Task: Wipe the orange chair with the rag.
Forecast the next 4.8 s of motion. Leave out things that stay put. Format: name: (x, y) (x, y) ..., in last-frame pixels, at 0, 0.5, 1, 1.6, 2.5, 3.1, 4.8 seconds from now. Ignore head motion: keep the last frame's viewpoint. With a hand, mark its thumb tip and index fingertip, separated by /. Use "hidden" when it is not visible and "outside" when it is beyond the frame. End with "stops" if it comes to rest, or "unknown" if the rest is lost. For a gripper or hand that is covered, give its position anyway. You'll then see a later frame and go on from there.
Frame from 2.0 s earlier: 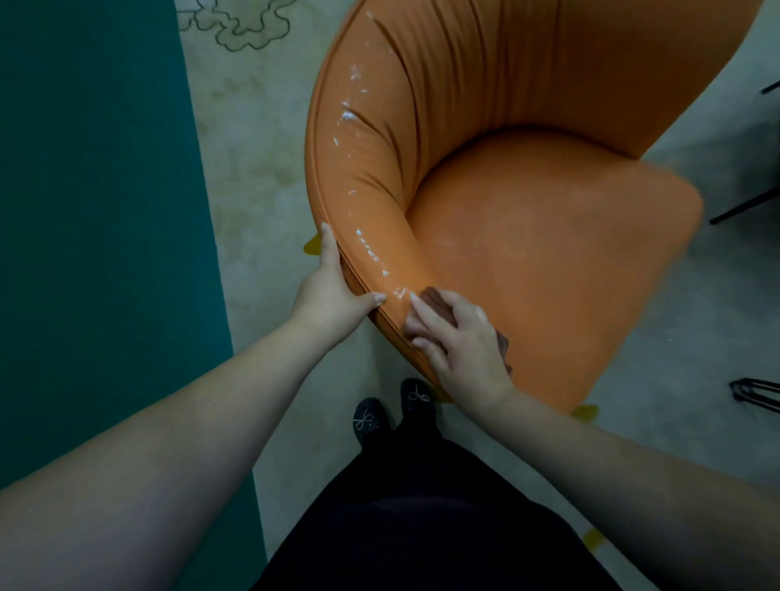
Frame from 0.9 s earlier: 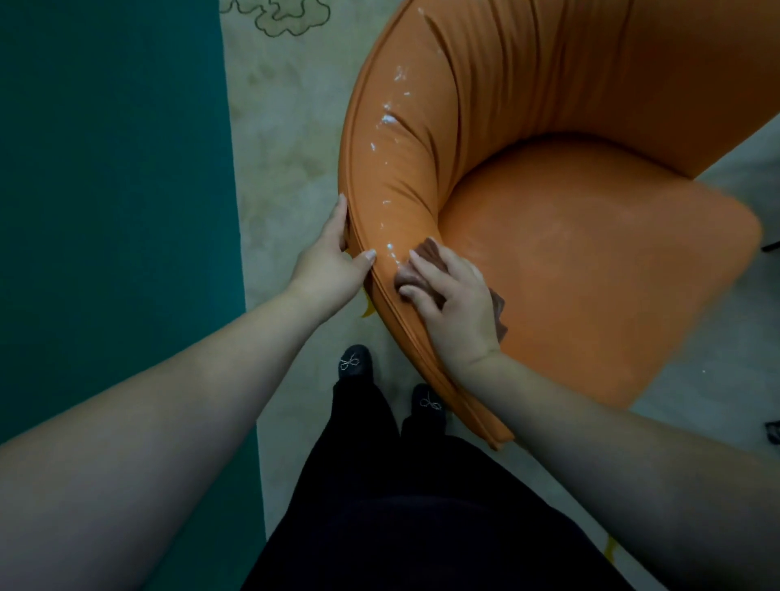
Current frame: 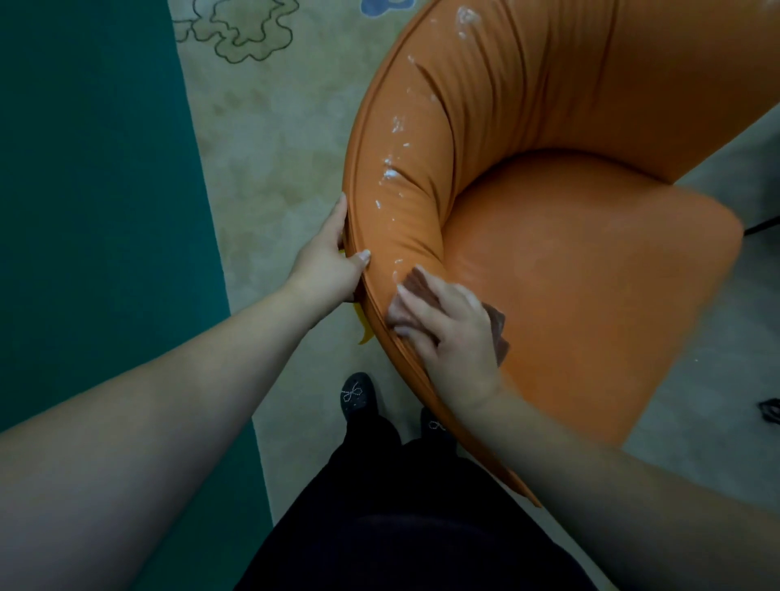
brown rag: (439, 311) (424, 284) (415, 244) (407, 196) (417, 154) (449, 189) (448, 188)
left hand: (366, 250)/(339, 188) (360, 228)/(341, 158) (362, 227)/(346, 152) (345, 178)/(343, 145) (350, 178)/(342, 144) (348, 180)/(342, 146) (343, 181)/(340, 148)
right hand: (402, 323)/(402, 287) (388, 292)/(393, 258) (383, 245)/(386, 214) (378, 209)/(385, 178) (391, 162)/(399, 146) (440, 168)/(445, 150) (438, 171)/(438, 161)

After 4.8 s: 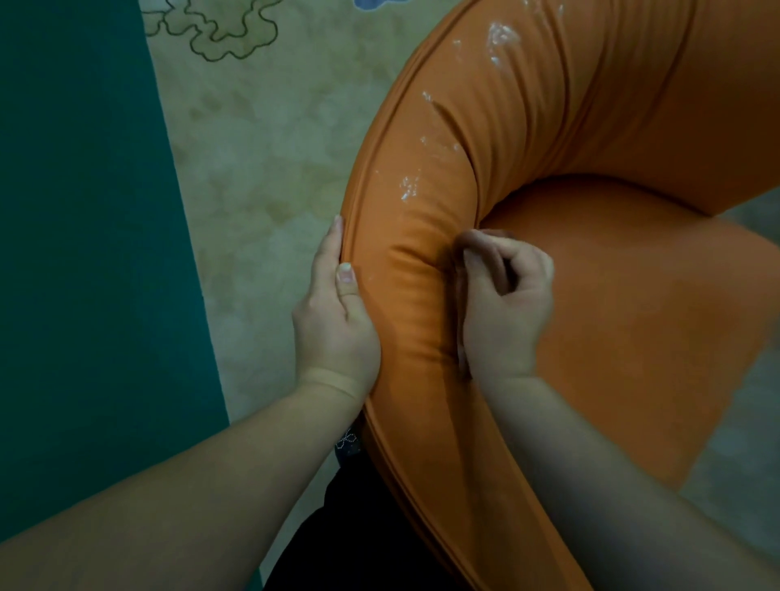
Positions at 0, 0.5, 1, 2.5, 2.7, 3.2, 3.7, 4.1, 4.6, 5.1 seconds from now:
brown rag: (483, 274) (451, 236) (418, 196) (442, 174) (445, 140) (465, 47) (486, 98) (489, 175) (517, 162) (538, 40)

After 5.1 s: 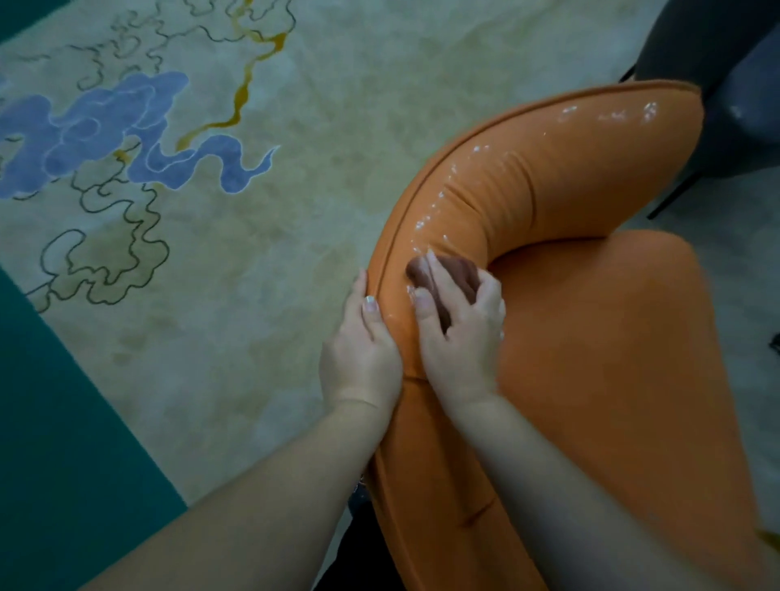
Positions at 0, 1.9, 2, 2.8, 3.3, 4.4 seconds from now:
brown rag: (446, 285) hidden (436, 247) (435, 216) (436, 209) (457, 214)

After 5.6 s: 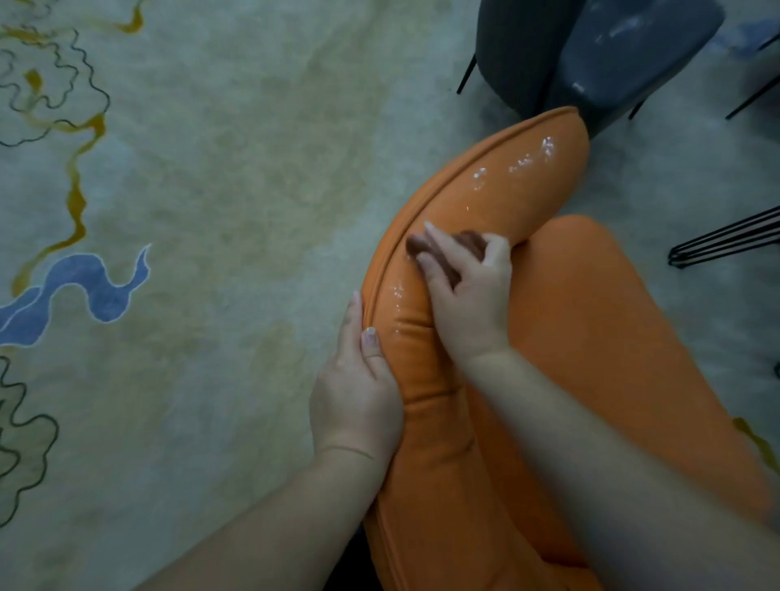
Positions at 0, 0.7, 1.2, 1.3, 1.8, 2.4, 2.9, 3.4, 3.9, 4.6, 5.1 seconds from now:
brown rag: (451, 253) (429, 261) (422, 314) (423, 324) (436, 331) (442, 265) (461, 294) (509, 237) (555, 194) (565, 159) (561, 142)
left hand: (371, 332)/(360, 288) (365, 328)/(357, 288) (367, 330)/(360, 287) (364, 330)/(359, 288) (368, 331)/(358, 287) (366, 327)/(357, 288) (375, 321)/(358, 282) (432, 192)/(430, 167) (461, 162)/(473, 140) (463, 156)/(478, 136) (465, 156)/(478, 135)
right hand: (423, 252)/(431, 224) (398, 270)/(396, 254) (396, 325)/(391, 305) (394, 339)/(390, 317) (403, 344)/(400, 323) (409, 270)/(413, 255) (425, 305)/(445, 261) (510, 218)/(545, 196) (575, 165)/(592, 154) (586, 126)/(591, 120) (580, 101)/(582, 95)

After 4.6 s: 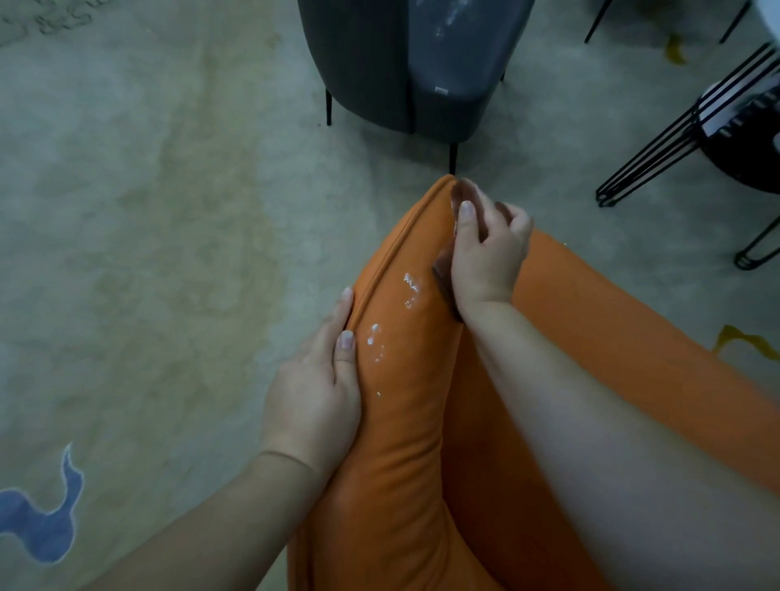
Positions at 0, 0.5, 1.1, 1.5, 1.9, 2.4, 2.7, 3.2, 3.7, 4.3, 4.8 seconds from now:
brown rag: (467, 241) (453, 226) (440, 244) (415, 291) (405, 353) (404, 385) (408, 470) (434, 287) (438, 208) (436, 308) (433, 333)
left hand: (345, 328)/(353, 287) (348, 332)/(353, 287) (347, 333)/(353, 290) (343, 335)/(351, 292) (336, 332)/(351, 295) (335, 328)/(348, 294) (339, 329)/(349, 293) (354, 326)/(347, 284) (353, 322)/(348, 278) (354, 329)/(351, 283) (362, 334)/(344, 287)
right hand: (472, 202)/(473, 186) (452, 178)/(451, 164) (425, 210)/(426, 195) (401, 259)/(396, 242) (382, 329)/(383, 304) (374, 365)/(374, 342) (376, 466)/(367, 435) (418, 259)/(417, 237) (422, 180)/(426, 166) (408, 308)/(412, 282) (404, 353)/(410, 308)

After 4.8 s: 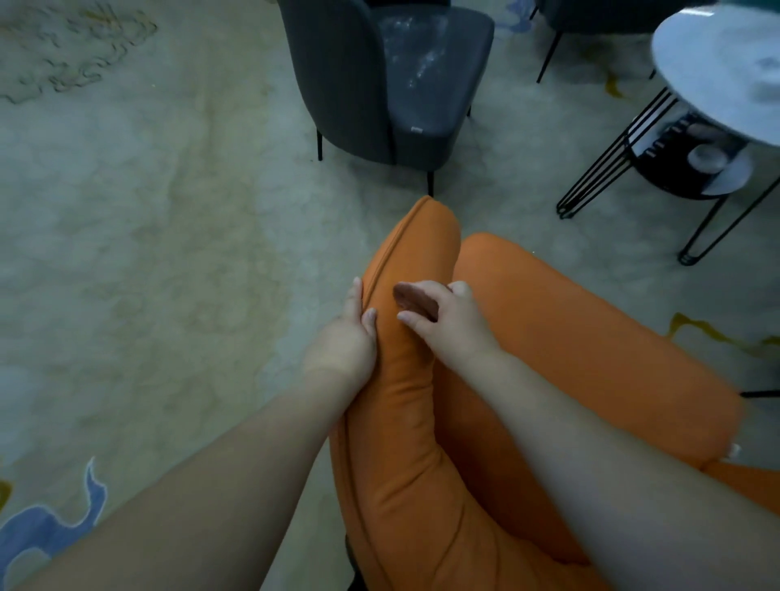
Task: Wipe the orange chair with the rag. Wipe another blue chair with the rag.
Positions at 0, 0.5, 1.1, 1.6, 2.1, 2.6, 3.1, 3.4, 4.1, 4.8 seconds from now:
brown rag: (419, 301) (450, 409) (208, 353) (199, 255) (285, 140) (361, 52) outside outside outside outside
left hand: (369, 307)/(354, 276) (294, 428)/(289, 383) (30, 348)/(56, 308) (73, 256)/(96, 231) (185, 127)/(201, 117) (289, 41)/(301, 37) outside outside outside outside
right hand: (400, 315)/(402, 286) (422, 419)/(428, 382) (175, 322)/(206, 296) (193, 209)/(207, 197) (261, 117)/(295, 101) (362, 39)/(375, 15) outside outside outside outside

